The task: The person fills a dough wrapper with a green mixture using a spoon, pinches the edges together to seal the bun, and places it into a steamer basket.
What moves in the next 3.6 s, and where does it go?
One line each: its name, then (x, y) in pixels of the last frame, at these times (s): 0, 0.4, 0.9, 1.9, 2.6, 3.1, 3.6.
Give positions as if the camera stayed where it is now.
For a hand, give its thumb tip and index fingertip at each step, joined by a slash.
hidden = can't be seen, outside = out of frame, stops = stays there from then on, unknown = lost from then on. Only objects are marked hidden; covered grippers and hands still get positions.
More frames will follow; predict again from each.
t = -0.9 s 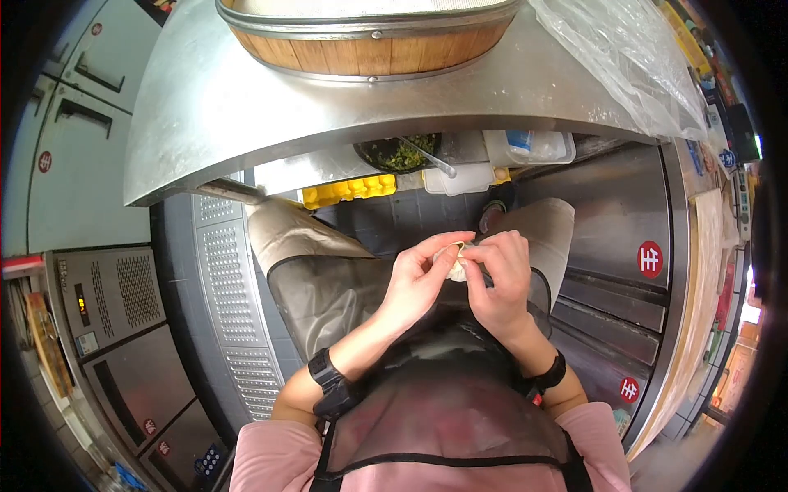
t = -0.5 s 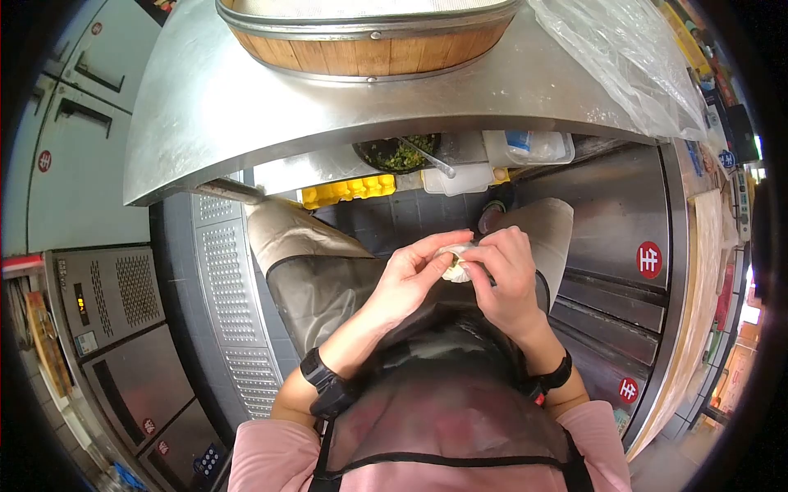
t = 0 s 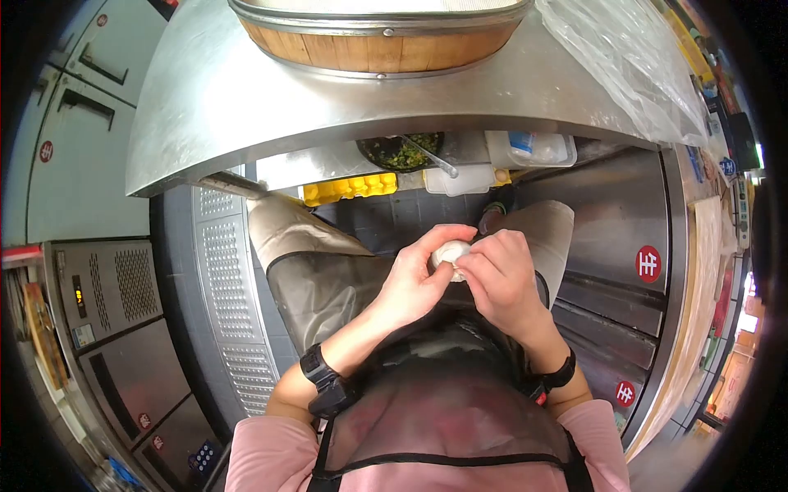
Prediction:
white filled dough bun: (451, 260) (438, 256) (434, 255) (431, 266) (424, 274) (431, 280) (471, 273)
left hand: (452, 262)/(470, 235) (429, 223)/(462, 224) (420, 218)/(451, 233) (406, 209)/(457, 233) (424, 215)/(456, 254) (415, 211)/(458, 259) (386, 293)/(437, 245)
right hand: (468, 269)/(467, 261) (462, 259)/(467, 253) (456, 260)/(454, 253) (453, 283)/(457, 271) (450, 283)/(447, 277) (467, 278)/(458, 251) (494, 234)/(463, 236)

